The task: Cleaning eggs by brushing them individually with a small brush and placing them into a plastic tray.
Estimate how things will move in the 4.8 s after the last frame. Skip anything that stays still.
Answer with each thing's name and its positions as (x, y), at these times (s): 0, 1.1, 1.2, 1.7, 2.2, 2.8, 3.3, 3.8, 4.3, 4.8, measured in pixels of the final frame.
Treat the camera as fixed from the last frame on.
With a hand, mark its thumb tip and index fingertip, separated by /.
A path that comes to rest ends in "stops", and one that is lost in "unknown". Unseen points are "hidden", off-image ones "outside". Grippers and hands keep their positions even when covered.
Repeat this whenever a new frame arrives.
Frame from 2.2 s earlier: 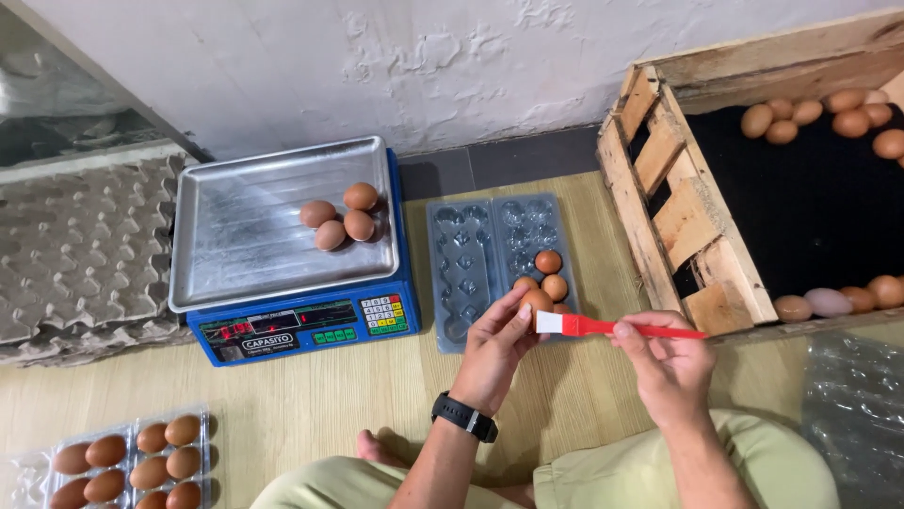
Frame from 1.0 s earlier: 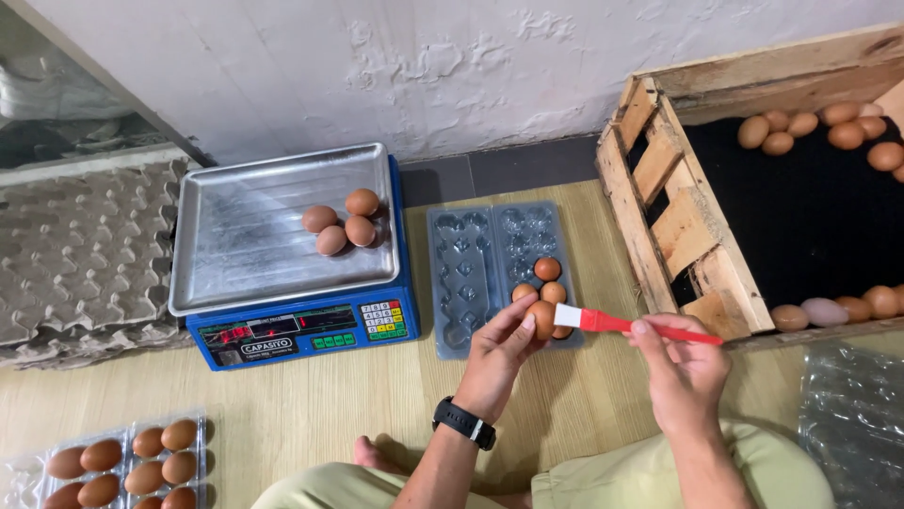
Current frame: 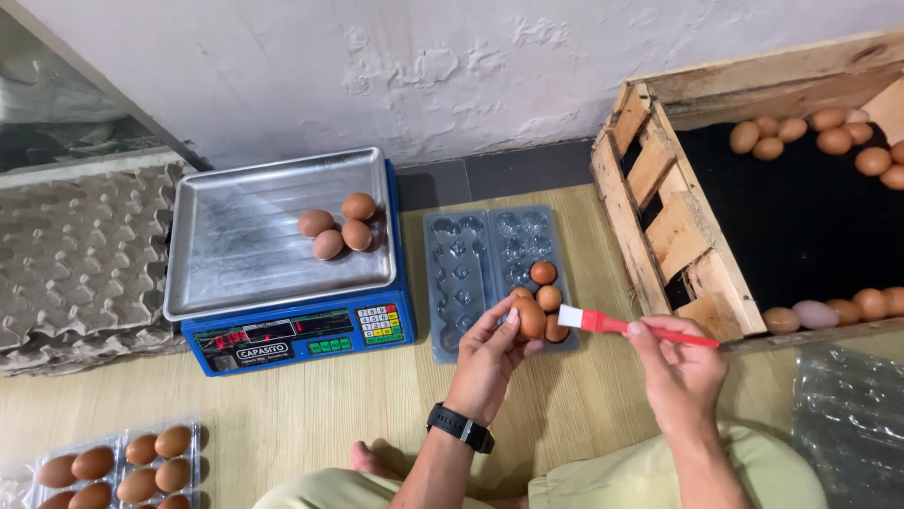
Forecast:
brown egg: (530, 318) (531, 337) (528, 345) (537, 360) (528, 332) (530, 317) (527, 333) (523, 339) (529, 329) (534, 329)
small red brush with white bristles: (631, 329) (621, 345) (615, 360) (635, 367) (643, 351) (615, 333) (617, 337) (618, 342) (620, 346) (635, 340)
left hand: (516, 316)/(520, 295) (516, 339)/(517, 318) (517, 341)/(518, 321) (531, 351)/(528, 339) (518, 336)/(513, 300) (519, 316)/(526, 294) (515, 332)/(516, 308) (514, 339)/(512, 311) (521, 334)/(522, 308) (524, 333)/(528, 307)
right hand: (631, 330)/(638, 320) (623, 351)/(627, 343) (624, 360)/(624, 349) (648, 376)/(642, 360) (654, 357)/(647, 341) (620, 338)/(618, 325) unknown

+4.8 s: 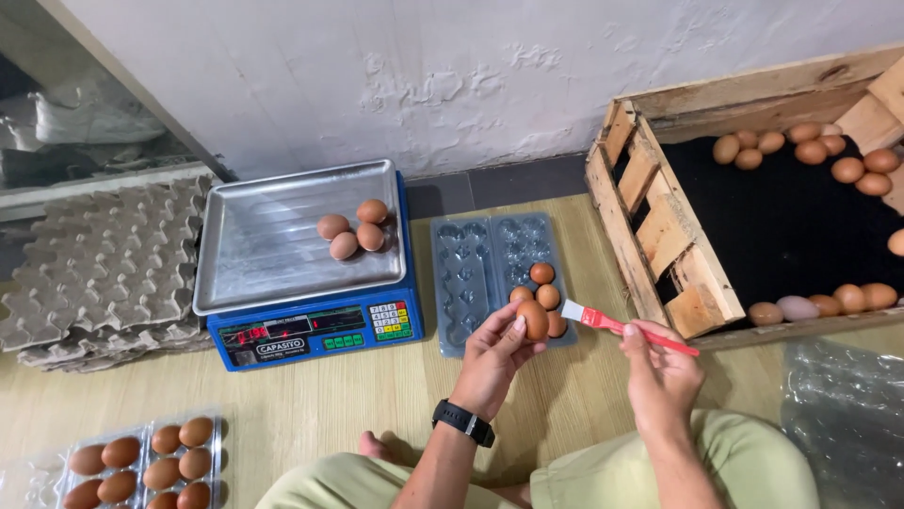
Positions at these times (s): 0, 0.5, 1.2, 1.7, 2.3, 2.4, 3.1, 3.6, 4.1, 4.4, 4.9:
brown egg: (533, 320) (533, 316) (538, 320) (535, 320) (535, 321) (539, 325) (543, 324) stops
small red brush with white bristles: (626, 329) (612, 343) (614, 336) (624, 332) (619, 333) (618, 331) (632, 327) (617, 338) (637, 333) (641, 335) (631, 336)
left hand: (523, 322)/(527, 300) (525, 321)/(526, 301) (531, 328)/(531, 306) (525, 324)/(528, 301) (528, 326)/(529, 300) (529, 328)/(530, 302) (538, 336)/(534, 308) (536, 330)/(540, 312) (536, 333)/(535, 315) (540, 337)/(538, 318) (535, 331)/(540, 309)
right hand: (632, 330)/(635, 321) (618, 348)/(617, 337) (616, 335)/(615, 327) (633, 334)/(631, 322) (626, 335)/(625, 325) (620, 332)/(621, 322) (636, 329)/(638, 318) (623, 337)/(621, 328) (649, 332)/(646, 324) (652, 332)/(649, 325) (635, 333)/(637, 324)

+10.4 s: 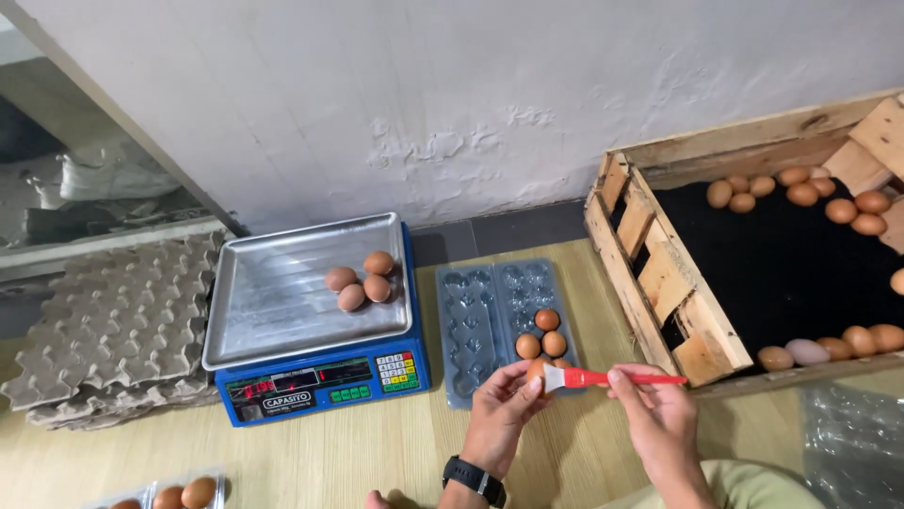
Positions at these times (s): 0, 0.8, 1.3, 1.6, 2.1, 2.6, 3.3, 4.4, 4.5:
small red brush with white bristles: (612, 378) (630, 375) (614, 381) (616, 383) (612, 387) (629, 383) (617, 386) (636, 384) (624, 384)
right hand: (615, 375)/(613, 368) (634, 376)/(636, 364) (623, 379)/(623, 371) (616, 383)/(617, 375) (614, 389)/(615, 379) (635, 384)/(636, 373) (617, 386)/(623, 375) (638, 381)/(644, 372) (626, 383)/(632, 375)

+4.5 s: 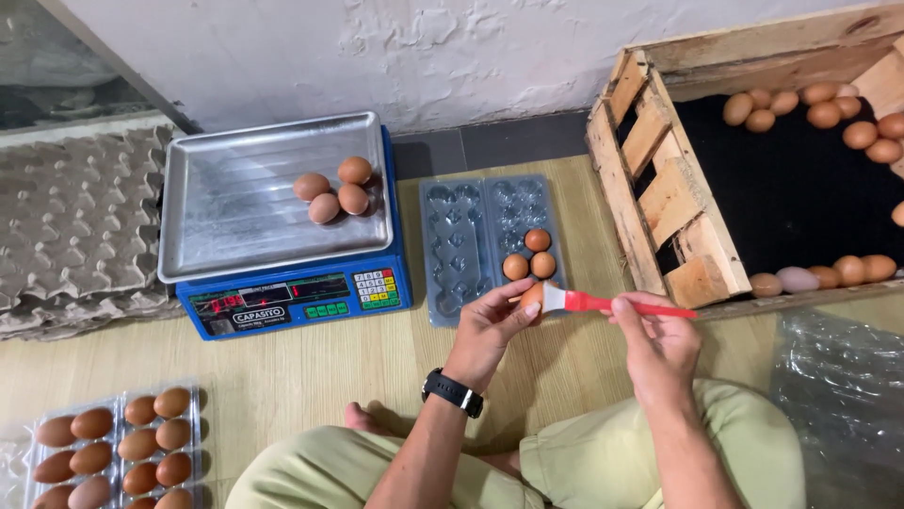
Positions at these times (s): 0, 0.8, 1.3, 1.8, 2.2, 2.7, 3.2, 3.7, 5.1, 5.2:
small red brush with white bristles: (614, 305) (633, 302) (616, 305) (614, 317) (625, 307) (621, 310) (627, 301) (617, 298) (627, 305) (608, 309)
left hand: (540, 309)/(530, 279) (523, 297)/(525, 277) (520, 298)/(522, 281) (521, 294)/(519, 274) (524, 301)/(524, 279) (539, 316)/(532, 284) (539, 315)/(524, 283) (540, 314)/(526, 280) (523, 301)/(524, 280) (522, 299)/(525, 280)
right hand: (617, 304)/(624, 296) (639, 303)/(643, 293) (617, 305)/(622, 294) (618, 322)/(621, 309) (628, 305)/(633, 295) (624, 309)/(626, 298) (633, 295)/(635, 288) (619, 294)/(624, 286) (624, 300)/(634, 291) (604, 311)/(615, 301)

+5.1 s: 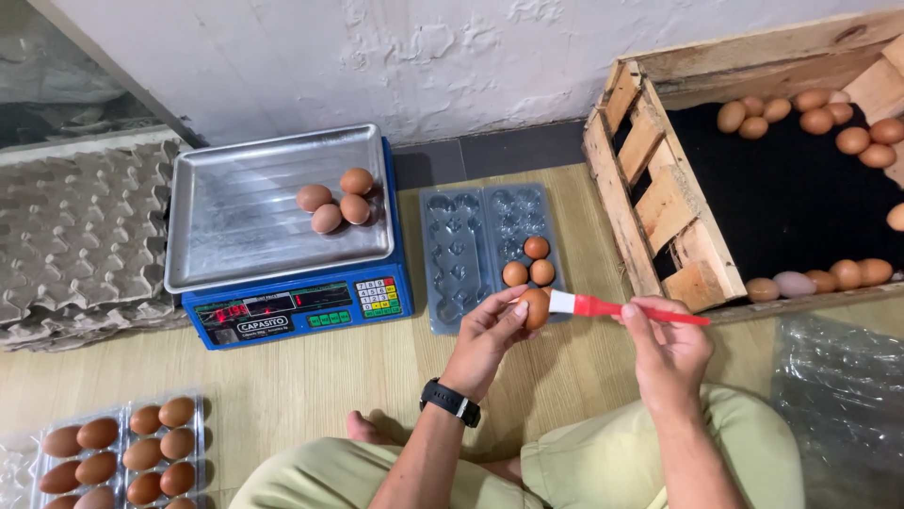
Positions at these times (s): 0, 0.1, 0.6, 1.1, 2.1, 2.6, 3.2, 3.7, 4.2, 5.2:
brown egg: (533, 308) (533, 303) (530, 304) (532, 306) (537, 307) (537, 311) (544, 329) (539, 320) (540, 320) (530, 323)
small red brush with white bristles: (626, 311) (607, 315) (623, 314) (614, 316) (614, 316) (633, 305) (642, 320) (631, 316) (621, 313) (618, 342)
left hand: (523, 306)/(524, 286) (523, 305)/(525, 286) (520, 302)/(522, 281) (517, 304)/(529, 293) (525, 310)/(535, 291) (525, 308)/(535, 291) (536, 321)/(540, 311) (532, 308)/(537, 300) (534, 311)/(536, 303) (524, 320)/(531, 299)
right hand: (623, 306)/(633, 297) (603, 316)/(614, 307) (620, 312)/(630, 301) (612, 316)/(617, 307) (615, 316)/(619, 305) (639, 304)/(642, 294) (652, 314)/(651, 314) unknown

